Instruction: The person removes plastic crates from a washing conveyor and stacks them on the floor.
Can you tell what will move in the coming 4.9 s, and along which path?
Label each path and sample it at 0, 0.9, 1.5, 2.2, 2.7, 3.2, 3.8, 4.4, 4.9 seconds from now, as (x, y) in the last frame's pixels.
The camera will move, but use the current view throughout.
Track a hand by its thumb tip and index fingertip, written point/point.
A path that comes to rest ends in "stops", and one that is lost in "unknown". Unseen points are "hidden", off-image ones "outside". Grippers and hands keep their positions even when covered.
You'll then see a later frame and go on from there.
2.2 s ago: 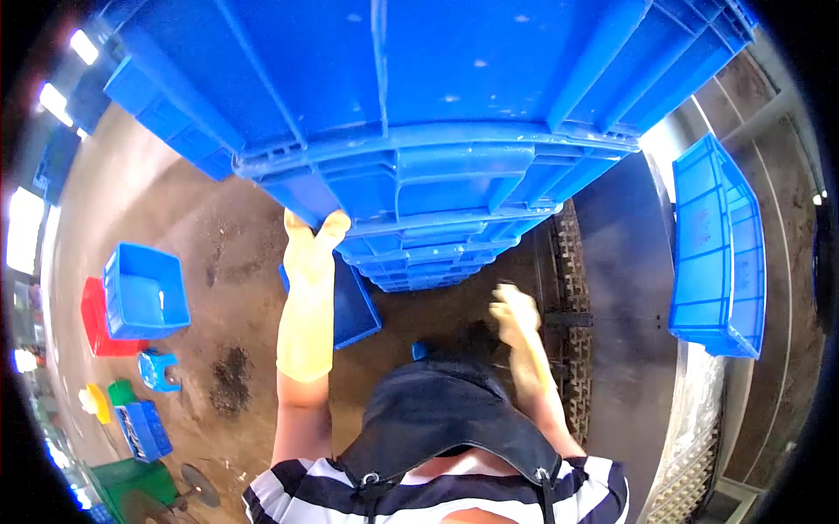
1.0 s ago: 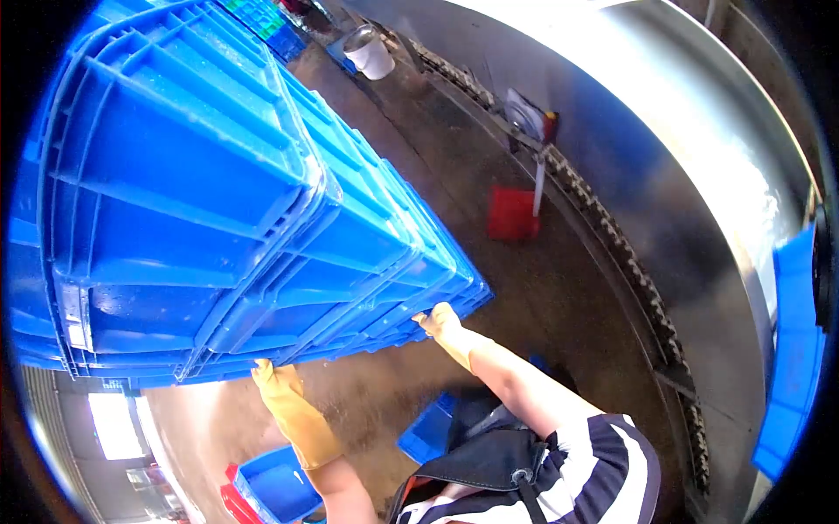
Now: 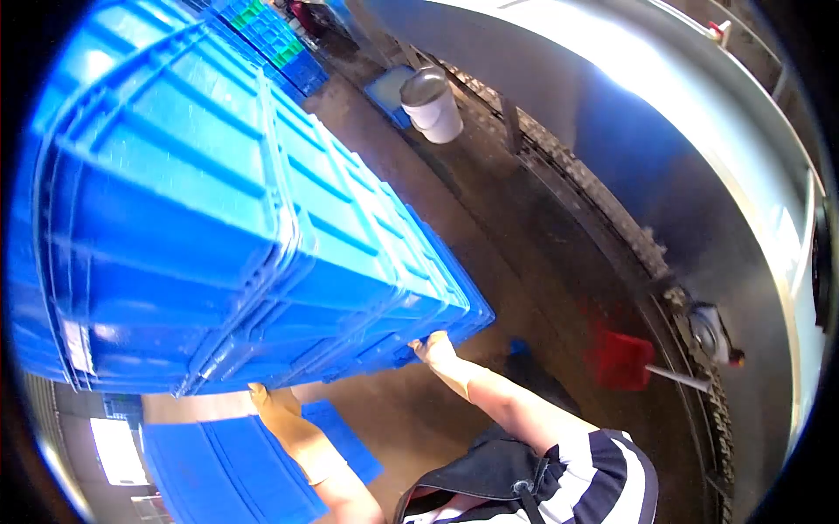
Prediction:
tall stack of blue crates: (249, 249) (239, 257) (245, 266) (264, 269) (276, 281) outside stops
left hand: (250, 374)/(260, 358) (259, 396)/(252, 375) (256, 398)/(248, 362) (258, 403)/(252, 367) (254, 401)/(251, 366) (293, 404)/(290, 382) (618, 493)/(615, 473) outside/(645, 520) outside/(656, 523)
right hand: (407, 336)/(413, 326) (398, 333)/(410, 326) (398, 330)/(408, 324) (398, 330)/(418, 326) (398, 331)/(418, 329) (486, 403)/(497, 403) outside outside outside

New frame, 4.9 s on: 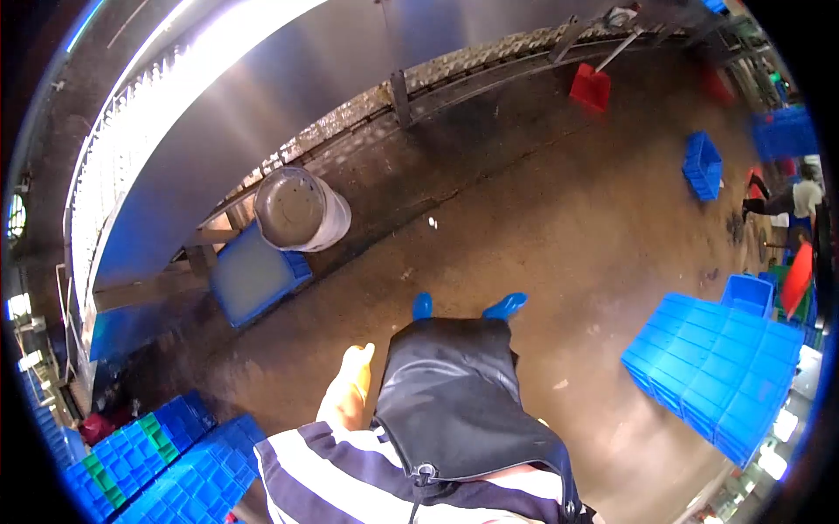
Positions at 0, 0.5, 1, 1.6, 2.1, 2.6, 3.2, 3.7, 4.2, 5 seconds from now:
blue plastic crate: outside outside outside outside outside outside outside outside (720, 15) (761, 135)
left hand: (376, 344)/(365, 345) (524, 255)/(504, 258) (607, 163)/(592, 166) (715, 119)/(708, 115) (684, 87)/(680, 84) (735, 42)/(735, 38) unknown
right hand: (523, 421)/(526, 430) (633, 313)/(632, 323) (681, 272)/(678, 281) (710, 215)/(712, 220) (741, 129)/(738, 132) (745, 119)/(745, 122) unknown

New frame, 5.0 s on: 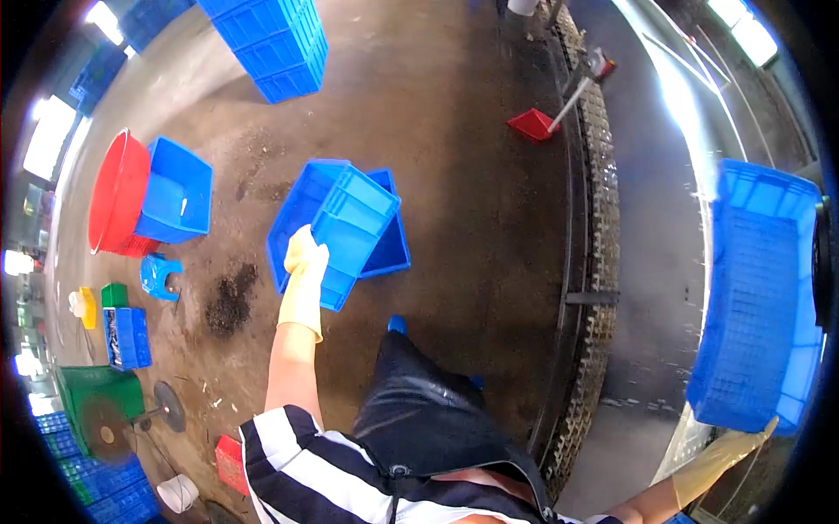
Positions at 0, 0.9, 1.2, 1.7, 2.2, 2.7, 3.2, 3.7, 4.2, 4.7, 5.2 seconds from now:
blue plastic crate: (384, 242) hidden hidden hidden hidden hidden hidden (400, 246) (416, 253) (431, 260) (445, 267)
blue plastic crate: (333, 232) (365, 208) (374, 213) (354, 215) (343, 194) (343, 194) (367, 203) (390, 212) (406, 228) (424, 243) (441, 259)
blue plastic crate: (760, 299) (507, 287) (525, 260) (519, 250) (446, 231) (334, 200) (343, 209) (343, 216) (414, 213) (463, 196) (463, 196)
blue plastic crate: outside outside outside outside outside outside outside outside outside outside (696, 463)
left hand: (323, 246)/(310, 229) (364, 262)/(365, 263) (369, 271)/(371, 272) (347, 274)/(347, 277) (361, 245)/(352, 236) (297, 236)/(281, 218) (308, 249)/(292, 227) (308, 264)/(289, 246) (376, 244)/(356, 229) (389, 263)/(372, 255) (405, 363)/(404, 346)
right hand: (772, 420)/(779, 408) (549, 294)/(542, 299) (560, 280)/(558, 288) (563, 276)/(560, 282) (487, 266)/(478, 264) (358, 240)/(349, 250) (373, 252)/(362, 261) (366, 265)/(365, 270) (443, 262)/(434, 272) (629, 479)/(627, 481) (669, 485)/(672, 483)

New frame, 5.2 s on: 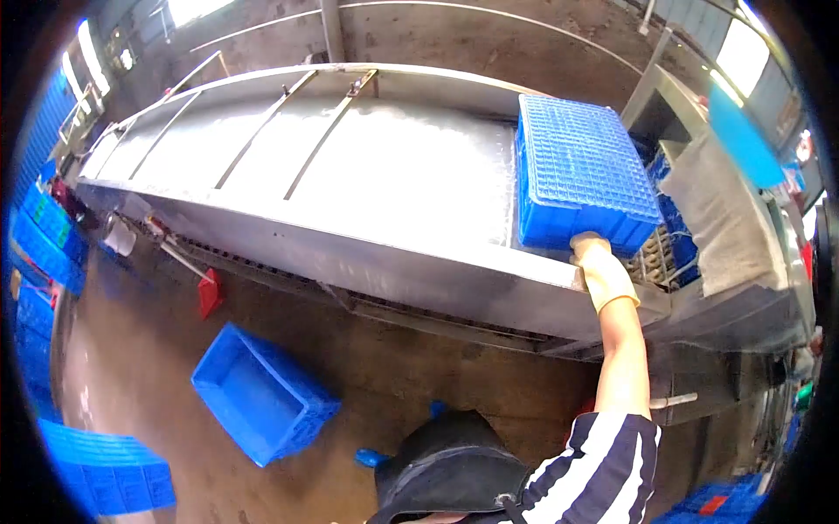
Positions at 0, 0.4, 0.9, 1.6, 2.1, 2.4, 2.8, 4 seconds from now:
blue plastic crate: (583, 170) (566, 133) (251, 169) (205, 418) (198, 417) (222, 432) (224, 438) (242, 475)
left hand: (372, 495)/(359, 491) (353, 460)/(340, 459) (288, 425)/(260, 405) (234, 476)/(223, 472) (240, 473)/(227, 470) (271, 494)/(256, 497) (265, 487)/(259, 497) (361, 486)/(338, 494)
right hand: (574, 251)/(575, 244) (550, 181)/(569, 169) (363, 177)/(369, 175) (273, 442)/(284, 464) (253, 444)/(267, 449) (301, 452)/(313, 456) (632, 315)/(626, 328) (641, 244)/(655, 241)

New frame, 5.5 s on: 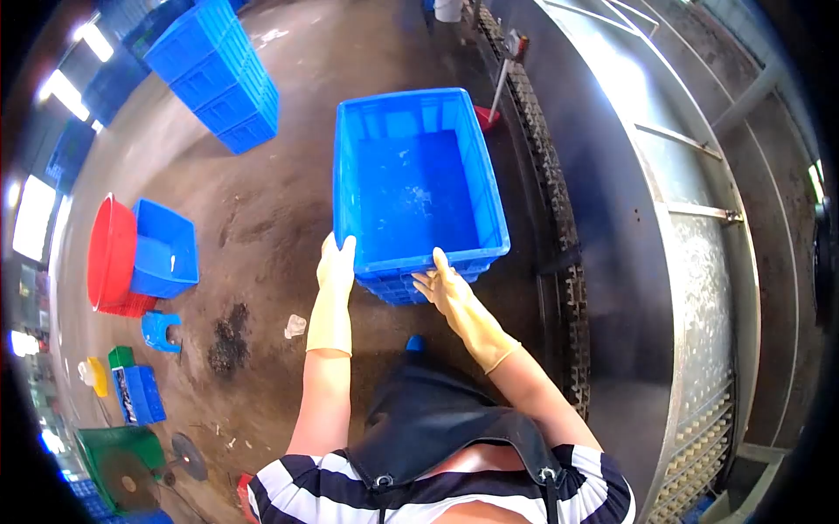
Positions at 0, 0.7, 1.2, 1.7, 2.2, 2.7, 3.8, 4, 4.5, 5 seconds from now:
blue plastic crate: (417, 181) (408, 162) (383, 142) stops
blue plastic crate: hidden outside outside outside outside outside (727, 213) (491, 166) (362, 107) (378, 117)
left hand: (350, 238)/(335, 230) (444, 231)/(425, 205) (413, 293)/(401, 276) (399, 393)/(374, 384) (420, 433)/(395, 416) (443, 419)/(427, 398) (531, 419)/(532, 347) (468, 324)/(411, 262) (298, 206)/(292, 174) (303, 218)/(288, 197)
right hand: (435, 251)/(423, 258) (672, 448)/(671, 440) (659, 519)/(654, 520) outside outside outside (793, 386)/(781, 348) (620, 254)/(583, 225) (420, 216)/(397, 218) (670, 439)/(665, 431)

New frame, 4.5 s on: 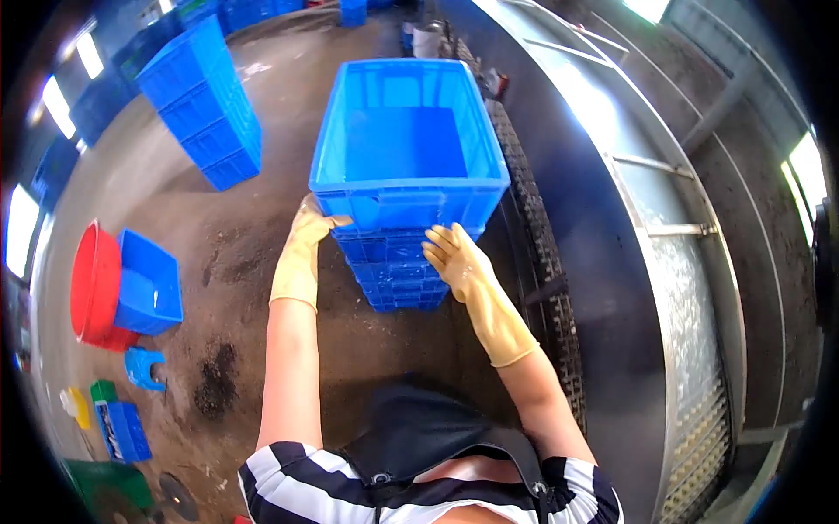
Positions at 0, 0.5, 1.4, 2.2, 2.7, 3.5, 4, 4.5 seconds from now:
round light blue basin: hidden hidden hidden hidden hidden (696, 287) (652, 222) (652, 179)
left hand: (349, 218)/(342, 192) (346, 231)/(329, 213) (421, 373)/(400, 383) (693, 412)/(702, 398) (697, 417)/(703, 403) (703, 285)/(699, 273) (701, 281)/(697, 270) (699, 277)/(694, 267)
right hand: (456, 224)/(434, 228) (666, 388)/(660, 384) (694, 504)/(686, 504) unknown

